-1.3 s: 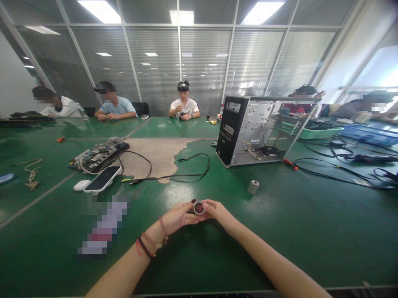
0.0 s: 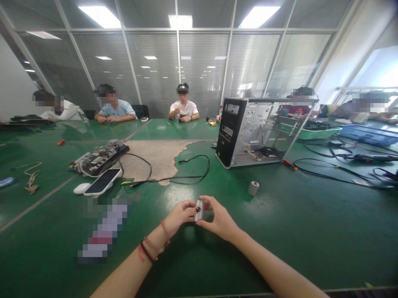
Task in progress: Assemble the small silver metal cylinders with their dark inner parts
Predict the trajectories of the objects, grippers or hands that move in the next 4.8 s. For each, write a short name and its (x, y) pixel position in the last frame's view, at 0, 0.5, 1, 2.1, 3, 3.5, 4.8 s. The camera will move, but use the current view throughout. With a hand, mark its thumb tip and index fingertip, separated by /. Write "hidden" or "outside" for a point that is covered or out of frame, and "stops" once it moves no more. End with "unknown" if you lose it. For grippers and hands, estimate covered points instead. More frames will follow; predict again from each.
small silver metal cylinder: (199, 210) (200, 212) (199, 208) (200, 212) (199, 211) (200, 212) (208, 201)
left hand: (200, 210)/(200, 208) (203, 213)/(203, 208) (204, 216)/(203, 205) (204, 220)/(203, 209) (200, 219)/(201, 207) (187, 195)/(187, 192) (188, 200)/(189, 197)
right hand: (199, 224)/(201, 198) (203, 217)/(201, 201) (204, 218)/(200, 204) (203, 219)/(200, 209) (208, 202)/(205, 201) (214, 212)/(211, 212) (205, 208)/(204, 198)

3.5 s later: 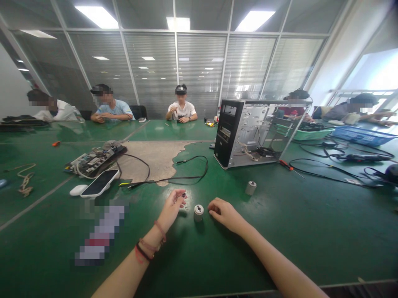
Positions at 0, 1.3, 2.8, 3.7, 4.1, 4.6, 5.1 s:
small silver metal cylinder: (198, 213) (207, 202) (257, 206) stops
small dark inner part: hidden hidden (209, 212) (244, 204) (260, 201) (260, 201) hidden
right hand: (212, 212)/(209, 212) (203, 208)/(202, 198) (211, 216)/(210, 205) (232, 204)/(229, 202) (265, 202)/(261, 199) (262, 203)/(260, 199) (259, 181)/(256, 175)

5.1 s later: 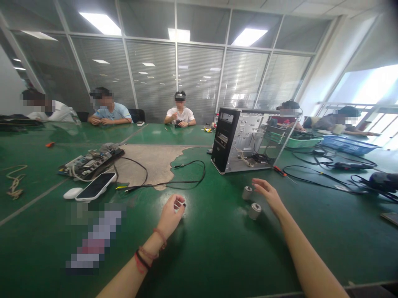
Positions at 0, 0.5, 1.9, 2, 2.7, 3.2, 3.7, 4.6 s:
small silver metal cylinder: (247, 193) (247, 193) (199, 215) (198, 215) (200, 216) (202, 213) (205, 216) (200, 217)
left hand: (184, 205)/(185, 203) (183, 204)/(183, 202) (188, 219)/(197, 211) (188, 221)/(198, 211) (193, 221)/(200, 210) (190, 217)/(196, 207) stops
right hand: (256, 186)/(253, 181) (248, 195)/(246, 186) (199, 223)/(196, 211) (200, 223)/(196, 211) (202, 220)/(199, 212) (207, 206)/(205, 205) (206, 207)/(200, 212) (204, 211)/(201, 211)

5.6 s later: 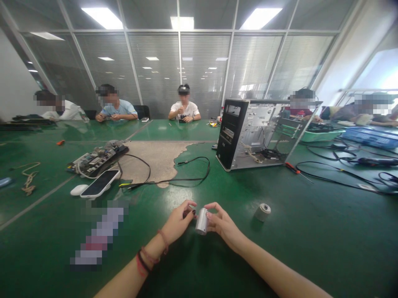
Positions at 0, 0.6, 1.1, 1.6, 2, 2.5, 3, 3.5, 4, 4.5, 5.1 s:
left hand: (195, 212)/(198, 207) (206, 228)/(202, 214) (203, 228)/(200, 212) (200, 225)/(203, 213) (198, 223)/(204, 214) (200, 223)/(203, 214) (201, 225)/(203, 215) (200, 222)/(201, 210) (190, 206)/(191, 205) stops
right hand: (208, 213)/(208, 210) (205, 218)/(206, 210) (208, 218)/(201, 210) (207, 224)/(202, 208) (206, 226)/(203, 209) (204, 224)/(203, 208) (207, 219)/(202, 209) (201, 216)/(199, 216) (207, 208)/(204, 208) (209, 220)/(206, 221) (200, 226)/(198, 215)

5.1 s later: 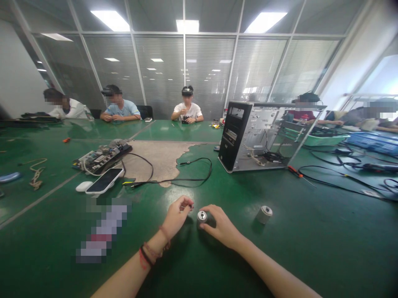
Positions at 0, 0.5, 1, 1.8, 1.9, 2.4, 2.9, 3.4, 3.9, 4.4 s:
small silver metal cylinder: (202, 219) (259, 182) (260, 187) (262, 197) stops
small dark inner part: hidden (209, 220) (209, 220) (208, 222) (220, 215) (266, 188) (263, 191) hidden hidden hidden
right hand: (202, 226)/(200, 214) (257, 185)/(260, 179) unknown

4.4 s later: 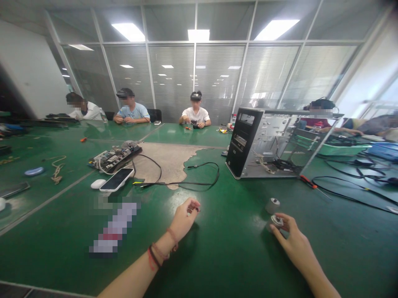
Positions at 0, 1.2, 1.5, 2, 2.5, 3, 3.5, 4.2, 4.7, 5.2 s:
small silver metal cylinder: (275, 223) (210, 217) (210, 218) (209, 218) (211, 222) (212, 224) (217, 217) (216, 216) (212, 221) (212, 219)
left hand: (199, 211)/(200, 208) (210, 225)/(210, 213) (209, 226)/(210, 214) (210, 226)/(211, 215) (207, 217)/(208, 213) (202, 216)/(205, 212) (202, 217)/(205, 211) (202, 216)/(206, 212) (208, 216)/(208, 213) (212, 221)/(209, 215)
right hand: (272, 227)/(276, 217) (212, 225)/(209, 213) (212, 226)/(209, 214) (212, 228)/(209, 214) (213, 220)/(214, 210) (214, 214)/(213, 213) (217, 210)/(213, 215) (219, 209)/(215, 209) (213, 215)/(214, 210) (216, 210)/(212, 209)

